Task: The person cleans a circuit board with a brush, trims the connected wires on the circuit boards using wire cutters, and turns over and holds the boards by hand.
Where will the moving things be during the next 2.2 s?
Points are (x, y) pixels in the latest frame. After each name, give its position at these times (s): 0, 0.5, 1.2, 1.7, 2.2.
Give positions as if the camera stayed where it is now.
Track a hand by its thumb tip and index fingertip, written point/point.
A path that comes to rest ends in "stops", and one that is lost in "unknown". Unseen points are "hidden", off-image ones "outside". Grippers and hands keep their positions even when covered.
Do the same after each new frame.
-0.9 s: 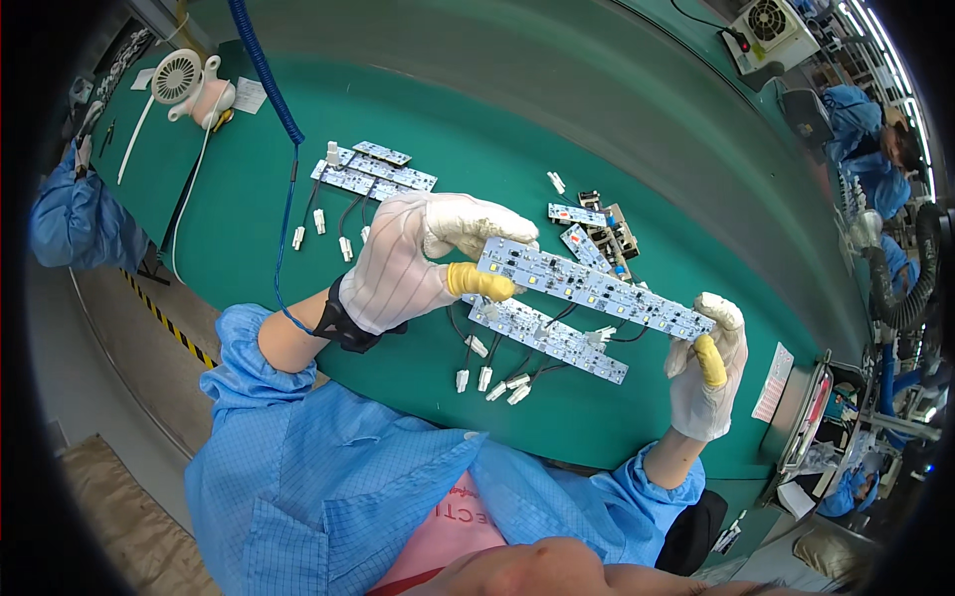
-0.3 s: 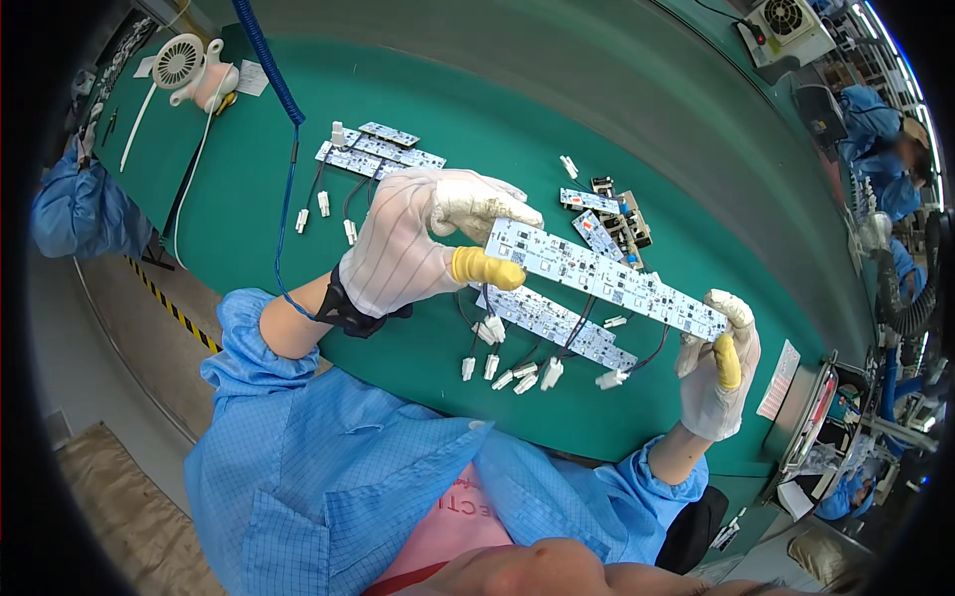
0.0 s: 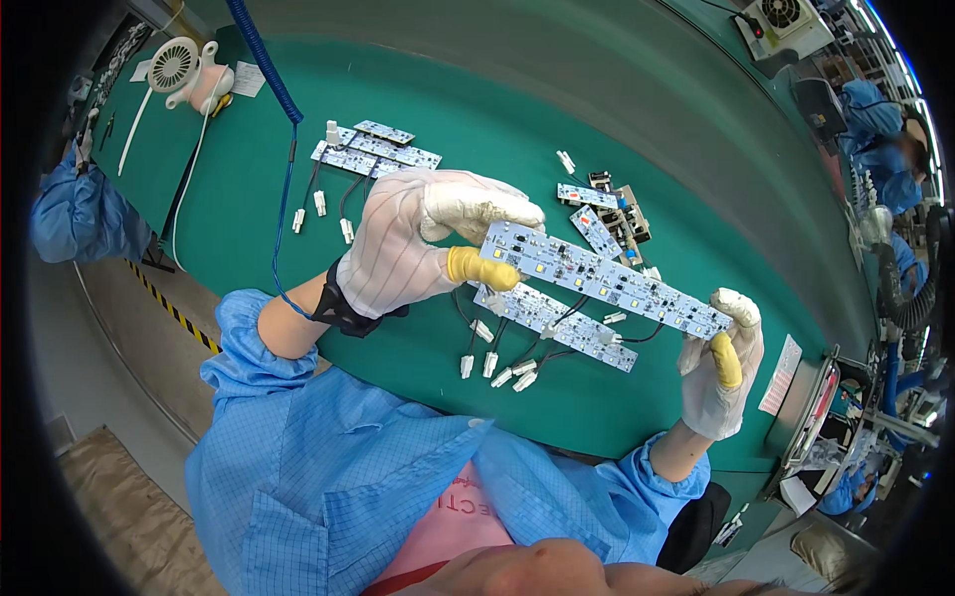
left hand: (512, 294)/(519, 214) (506, 261)/(514, 199) (501, 225)/(505, 169) (482, 184)/(495, 153) (494, 192)/(499, 155)
right hand: (728, 334)/(720, 290) (727, 339)/(717, 296) (717, 353)/(712, 301) (712, 364)/(701, 299) (717, 362)/(703, 298)

